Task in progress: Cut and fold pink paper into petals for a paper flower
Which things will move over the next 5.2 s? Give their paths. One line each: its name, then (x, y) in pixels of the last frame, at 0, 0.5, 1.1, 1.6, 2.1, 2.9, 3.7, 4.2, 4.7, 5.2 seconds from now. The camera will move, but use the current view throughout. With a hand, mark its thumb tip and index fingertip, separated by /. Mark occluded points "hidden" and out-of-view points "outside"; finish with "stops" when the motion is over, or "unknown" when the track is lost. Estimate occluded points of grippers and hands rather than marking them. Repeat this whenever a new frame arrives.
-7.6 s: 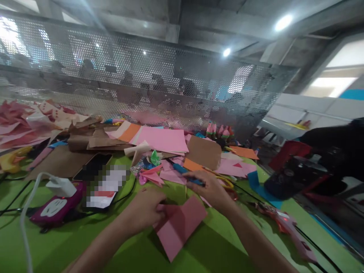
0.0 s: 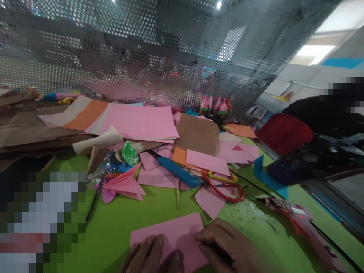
pink square paper sheet: (171, 241) (171, 244) (172, 244) (168, 250) (171, 254) outside outside outside outside outside
right hand: (202, 241)/(197, 246) (202, 240)/(198, 244) outside outside (195, 266)/(184, 230) outside outside outside outside outside

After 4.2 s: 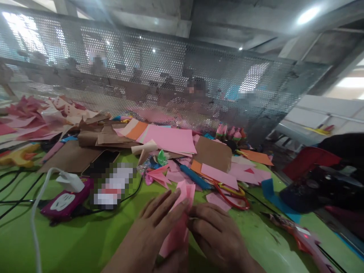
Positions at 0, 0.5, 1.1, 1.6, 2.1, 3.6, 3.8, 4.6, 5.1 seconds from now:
pink square paper sheet: (181, 218) (185, 234) (190, 244) (185, 226) (184, 225) (185, 226) (184, 222) (186, 223) (183, 227)
left hand: (169, 241)/(187, 202) (163, 220)/(187, 220) (154, 266)/(182, 243) (162, 238)/(166, 239) (158, 229)/(163, 210) (160, 231)/(173, 221) (168, 242)/(184, 236) outside/(188, 238) (152, 264)/(169, 246)
right hand: (197, 221)/(187, 227) (205, 229)/(194, 226) (222, 247)/(201, 236) (212, 233)/(208, 238) (208, 231)/(197, 224) (207, 228)/(197, 219) (208, 229)/(197, 219) outside/(194, 244) outside/(200, 242)

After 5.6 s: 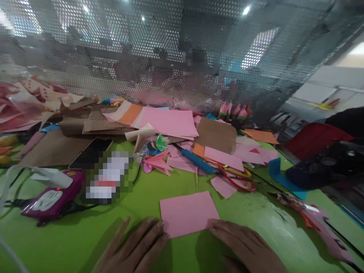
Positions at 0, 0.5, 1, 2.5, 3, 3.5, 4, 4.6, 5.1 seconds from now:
pink square paper sheet: (189, 214) (190, 211) (185, 184) (194, 181) (192, 182) (189, 182) (192, 178) (190, 181) (189, 169)
left hand: (156, 264)/(167, 238) (152, 226)/(163, 199) (189, 166)/(197, 173) (183, 170)/(188, 171) (181, 170)/(182, 170) (180, 168)/(181, 171) (186, 174)/(186, 163) (183, 171)/(183, 170) (187, 173)/(189, 171)

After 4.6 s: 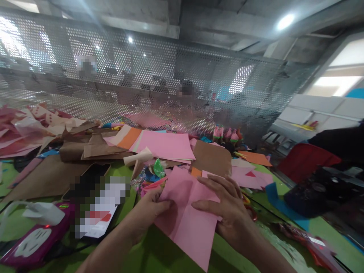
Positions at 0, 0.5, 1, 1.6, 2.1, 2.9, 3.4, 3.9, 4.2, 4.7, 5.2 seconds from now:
pink square paper sheet: (188, 212) (186, 198) (189, 197) (192, 199) (189, 197) (191, 227) (194, 221) (201, 213) (207, 200) (206, 199) (198, 202)
left hand: (180, 202)/(180, 200) (184, 204)/(185, 201) (184, 209)/(185, 191) (181, 208)/(184, 208) (171, 185)/(165, 178) (181, 214)/(181, 222) (183, 206)/(181, 217) (184, 208)/(184, 213) (174, 198)/(171, 206) (174, 195)/(168, 205) (178, 201)/(179, 210)
right hand: (205, 208)/(194, 207) (200, 206)/(198, 207) (200, 199)/(207, 201) (203, 197)/(203, 196) (198, 204)/(195, 199) (194, 207)/(191, 202) (200, 199)/(199, 202) (205, 195)/(203, 196) (216, 186)/(213, 185) (216, 186)/(212, 184) (209, 190)/(207, 182)

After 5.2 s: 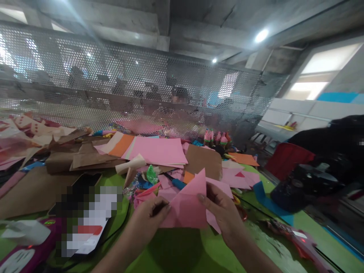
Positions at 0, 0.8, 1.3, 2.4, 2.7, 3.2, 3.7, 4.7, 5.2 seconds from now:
pink square paper sheet: (189, 206) (190, 203) (187, 203) (200, 197) (200, 196) (199, 197) (199, 196) (194, 200) (197, 219)
left hand: (170, 206)/(171, 215) (169, 205)/(171, 207) (166, 202)/(167, 209) (178, 217)/(186, 200) (177, 217)/(184, 202) (177, 219)/(188, 202) (179, 218)/(189, 203) unknown
right hand: (199, 192)/(197, 185) (187, 204)/(184, 203) (186, 207)/(181, 203) (180, 206)/(183, 207) (179, 207)/(184, 212) (180, 204)/(184, 208) (181, 203)/(184, 210) (201, 194)/(197, 193) (189, 211)/(186, 195)

